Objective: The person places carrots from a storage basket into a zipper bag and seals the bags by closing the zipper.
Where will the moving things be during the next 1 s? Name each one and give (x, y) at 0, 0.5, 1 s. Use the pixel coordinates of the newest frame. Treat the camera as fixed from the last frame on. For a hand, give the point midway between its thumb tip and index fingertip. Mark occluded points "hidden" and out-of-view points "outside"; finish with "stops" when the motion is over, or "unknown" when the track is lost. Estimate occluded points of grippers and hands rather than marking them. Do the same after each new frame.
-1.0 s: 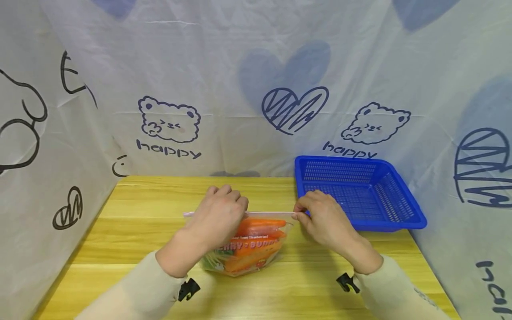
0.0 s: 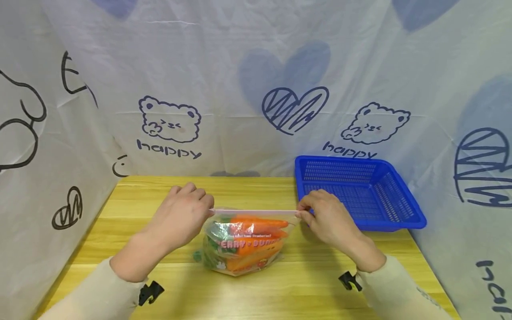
left hand: (211, 209) (194, 209) unknown

